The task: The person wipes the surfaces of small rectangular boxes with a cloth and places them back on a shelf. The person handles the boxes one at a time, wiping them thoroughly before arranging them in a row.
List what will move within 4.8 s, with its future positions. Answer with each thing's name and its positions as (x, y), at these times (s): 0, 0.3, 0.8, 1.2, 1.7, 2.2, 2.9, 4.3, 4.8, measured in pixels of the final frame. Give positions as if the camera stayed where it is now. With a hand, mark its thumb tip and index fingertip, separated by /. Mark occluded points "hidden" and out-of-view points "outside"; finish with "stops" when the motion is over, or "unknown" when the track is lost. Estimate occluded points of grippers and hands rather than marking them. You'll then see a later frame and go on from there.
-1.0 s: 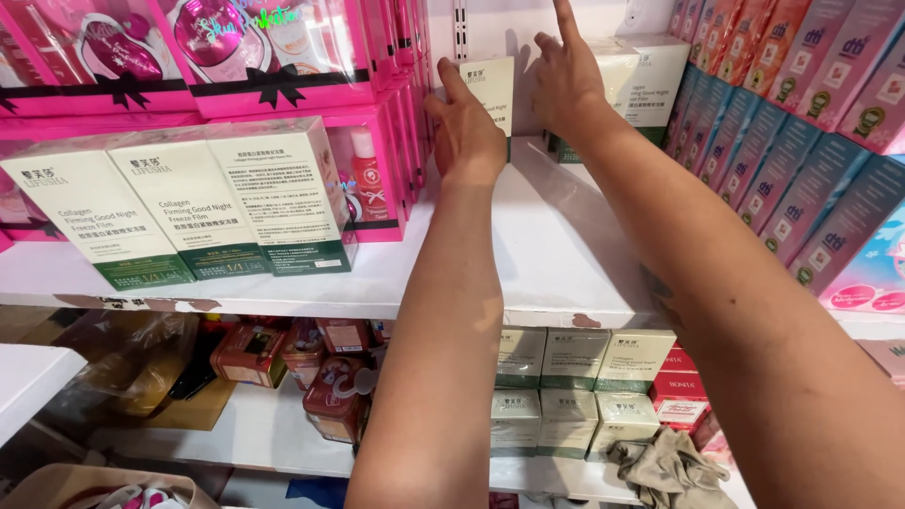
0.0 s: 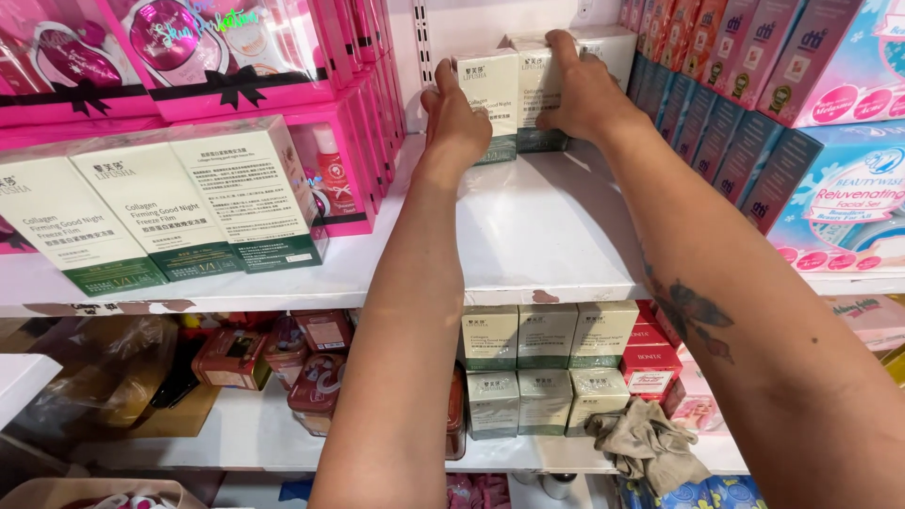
cream and green collagen box: (489, 106) (499, 97) (561, 87) (597, 100) (591, 97) (588, 97) (616, 74) (598, 83) (598, 83)
cream and green collagen box: (540, 93) (549, 100) (540, 94) (533, 89) (540, 90) (542, 87) (530, 88) (497, 111) (497, 111)
cream and green collagen box: (74, 223) (74, 223) (74, 223) (74, 223) (74, 223) (74, 223) (74, 223) (146, 194) (141, 201)
cream and green collagen box: (252, 198) (252, 198) (252, 198) (252, 198) (252, 198) (252, 198) (252, 198) (227, 192) (252, 205)
left hand: (479, 115)/(439, 56) (486, 100)/(448, 49) (551, 97)/(524, 47) (527, 146)/(543, 78) (493, 146)/(543, 86) (511, 149)/(547, 88) (496, 104)/(495, 62) (184, 218)/(99, 203) (171, 220)/(103, 193)
right hand: (540, 130)/(552, 37) (555, 26)/outside (547, 70)/outside (573, 99)/(562, 47) (609, 80)/(590, 49) (599, 77)/(577, 3) (541, 128)/(530, 28) (262, 225)/(264, 115) (243, 237)/(308, 105)

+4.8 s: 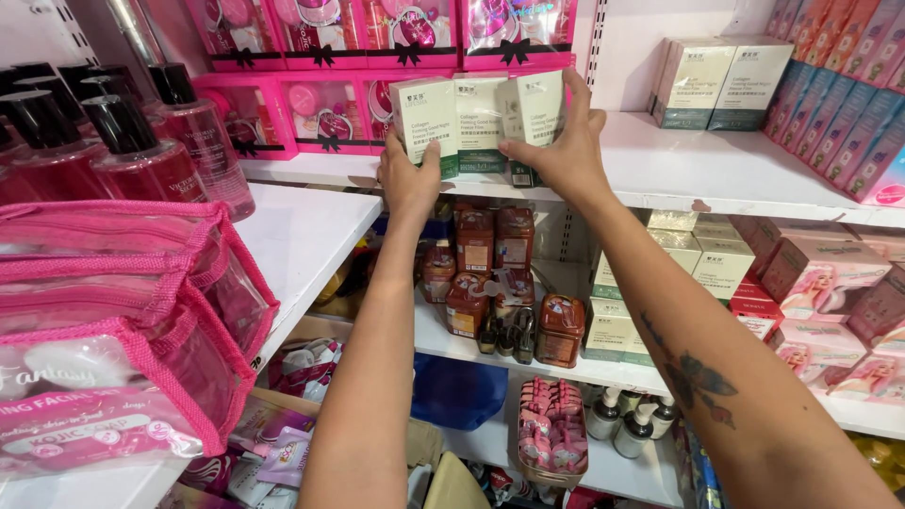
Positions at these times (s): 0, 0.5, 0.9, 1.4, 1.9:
cream and green collagen box: (427, 127) (417, 125) (410, 122) (462, 99) (651, 63)
cream and green collagen box: (479, 126) (488, 119) (494, 114) (523, 111) (728, 82)
cream and green collagen box: (534, 124) (469, 122) (457, 139) (486, 149) (665, 117)
left hand: (436, 145)/(393, 123) (473, 158)/(381, 127) (464, 153)/(390, 119) (497, 164)/(432, 117) (674, 123)/(627, 91)
right hand: (503, 152)/(569, 68) (429, 159)/(518, 86) (484, 155)/(512, 82) (512, 139)/(527, 110) (732, 93)/(749, 58)

